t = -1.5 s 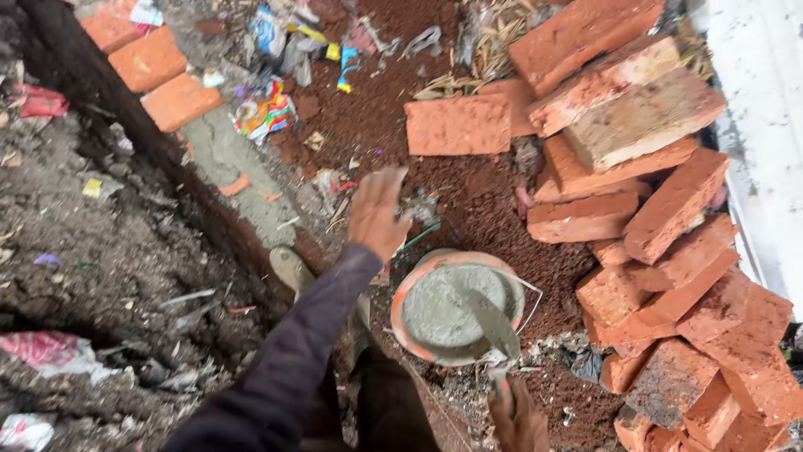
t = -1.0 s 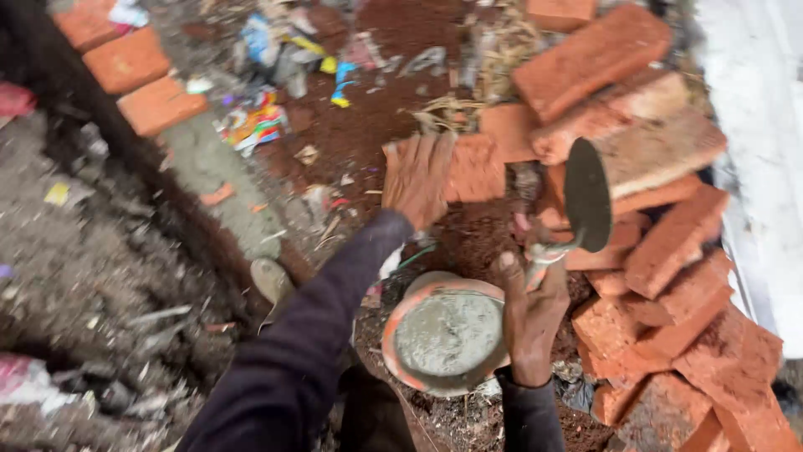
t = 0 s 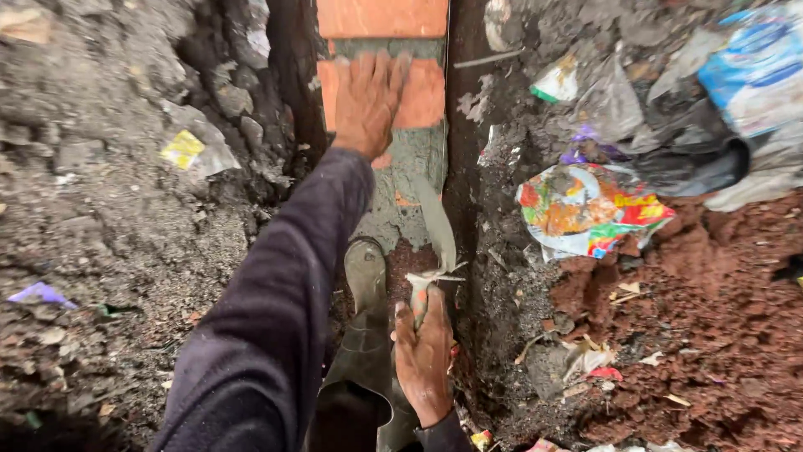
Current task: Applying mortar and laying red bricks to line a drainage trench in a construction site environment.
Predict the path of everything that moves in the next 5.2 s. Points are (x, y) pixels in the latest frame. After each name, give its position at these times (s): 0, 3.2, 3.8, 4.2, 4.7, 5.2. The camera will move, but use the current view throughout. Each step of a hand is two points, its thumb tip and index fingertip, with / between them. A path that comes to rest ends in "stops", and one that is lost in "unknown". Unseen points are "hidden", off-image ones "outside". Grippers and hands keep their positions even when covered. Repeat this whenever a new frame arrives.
metal bricklaying trowel: (435, 245) hidden outside outside outside (444, 207)
red brick: hidden outside outside outside outside (342, 402)
left hand: (378, 113)/(400, 50) outside outside outside outside (362, 432)/(300, 361)
right hand: (401, 301)/(418, 289) outside outside outside outside (415, 277)/(424, 263)

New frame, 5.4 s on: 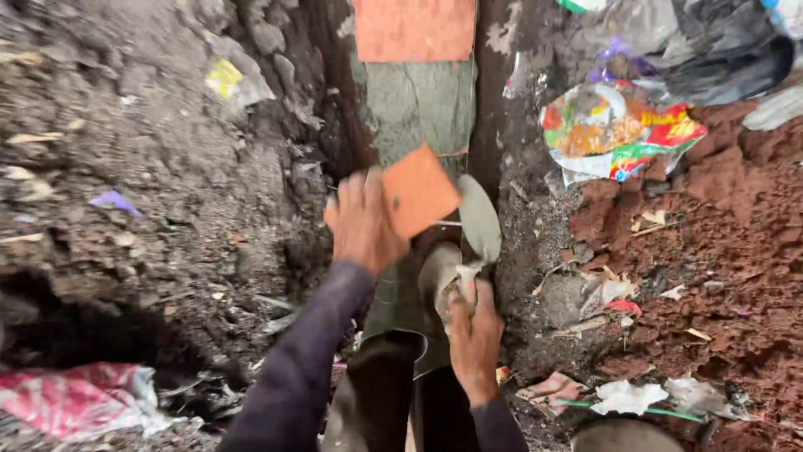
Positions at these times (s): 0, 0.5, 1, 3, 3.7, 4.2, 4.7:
metal bricklaying trowel: (477, 232) (441, 264) (459, 192) outside (641, 389) (497, 68) outside
orange mortar bucket: (625, 438) hidden hidden outside outside (392, 261) (403, 254)
red brick: (399, 198) (405, 104) (407, 99) (418, 92) stops
left hand: (394, 223)/(376, 171) (392, 115)/(410, 65) (406, 101)/(412, 60) outside outside (380, 371)/(379, 350) (364, 334)/(358, 310)
right hand: (456, 292)/(460, 281) (427, 319)/(433, 309) (426, 226)/(440, 218) outside unknown

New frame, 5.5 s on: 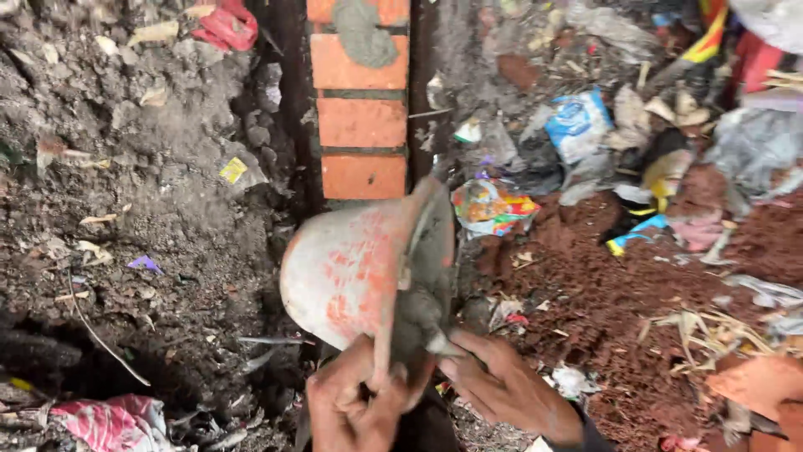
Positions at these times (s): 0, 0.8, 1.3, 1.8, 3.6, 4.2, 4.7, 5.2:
metal bricklaying trowel: (429, 326) (661, 265) (385, 54) (392, 1) outside outside outside (377, 45)
orange mortar bucket: (370, 279) (597, 190) (579, 191) stops
left hand: (398, 365)/(391, 389) (501, 204)/(504, 195) (266, 26)/outside outside unknown
right hand: (450, 373)/(448, 377) (687, 372)/(654, 357) (386, 143)/(375, 146) (375, 64)/(385, 55) (382, 44)/(396, 22) (388, 23)/(398, 7) (377, 42)/(390, 31) (382, 91)/(384, 88)

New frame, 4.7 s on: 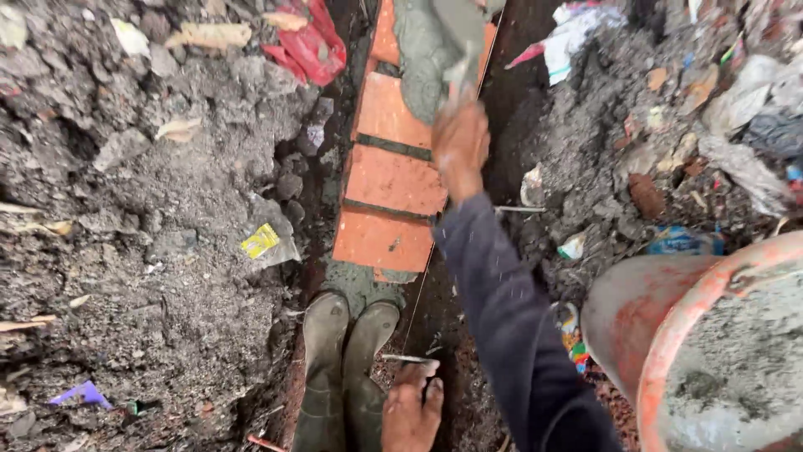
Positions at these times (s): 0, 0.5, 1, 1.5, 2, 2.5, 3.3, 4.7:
metal bricklaying trowel: (462, 38) (451, 106) (451, 146) (467, 86) (426, 121) (485, 79) (472, 125) (414, 168)
left hand: (431, 382)/(431, 364) (394, 98)/(384, 77) (383, 76)/(372, 76) (378, 62)/(373, 63) (379, 59)/(391, 60) (383, 58)/(381, 64) (388, 51)/(384, 60) (361, 105)/(370, 139)
right hand: (449, 101)/(465, 92) (444, 159)/(442, 154) (439, 204)/(452, 170) (446, 130)/(456, 113) (421, 181)/(431, 151) (459, 136)/(481, 111) (452, 186)/(467, 163) (425, 222)/(432, 204)

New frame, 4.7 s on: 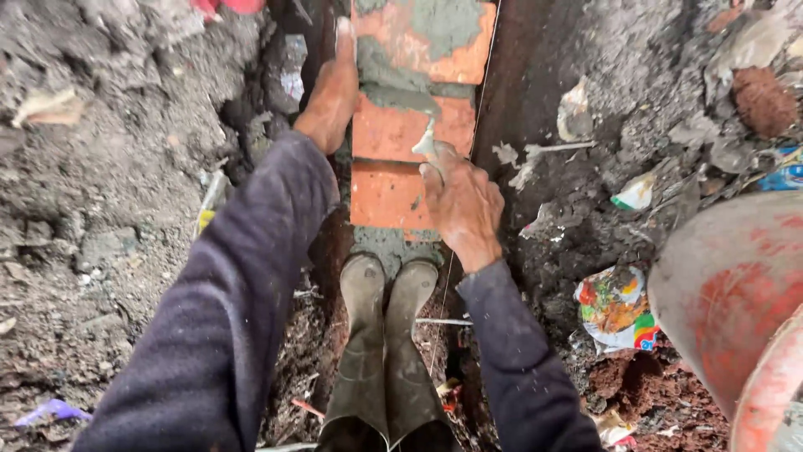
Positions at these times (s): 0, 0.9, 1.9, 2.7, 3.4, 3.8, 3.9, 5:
metal bricklaying trowel: (409, 103) (419, 108) (476, 102) (481, 150) (464, 39) (486, 66) (480, 91) outside
left hand: (342, 31)/(366, 75) (325, 37)/(342, 55) (391, 68)/(368, 60) (417, 152)/(408, 120) (426, 379)/(418, 343) (446, 394)/(442, 378) (451, 396)/(447, 381) (471, 373)/(464, 357)
right hand: (430, 173)/(438, 148) (417, 189)/(425, 162) (450, 175)/(470, 147) (451, 206)/(435, 195) (454, 107)/(455, 120) (463, 123)/(449, 138) (449, 137)/(437, 148) (431, 85)/(414, 97)

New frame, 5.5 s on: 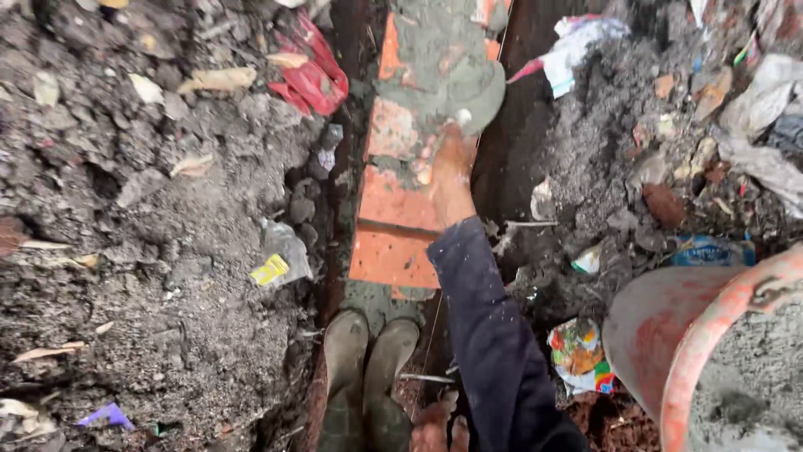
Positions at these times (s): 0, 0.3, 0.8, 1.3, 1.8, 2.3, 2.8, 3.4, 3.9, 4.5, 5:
metal bricklaying trowel: (477, 98) (504, 31) (514, 37) (457, 43) (445, 82) (404, 301) outside outside (471, 346) (422, 308) (394, 264)
left hand: (457, 431)/(446, 410) (457, 411)/(443, 391) (459, 411)/(453, 391) (461, 410)/(455, 391) (455, 423)/(452, 403) (437, 438)/(432, 428) outside/(659, 433) outside outside/(366, 450) (349, 316)/(343, 292) (346, 225)/(351, 227)
right hand: (453, 127)/(440, 130) (458, 73)/(453, 81) (485, 68)/(478, 75) (440, 78)/(425, 94) (433, 136)/(428, 151) (412, 350)/(407, 361) outside outside (517, 450)/(524, 417) (403, 349)/(405, 353) (407, 320)/(413, 293)

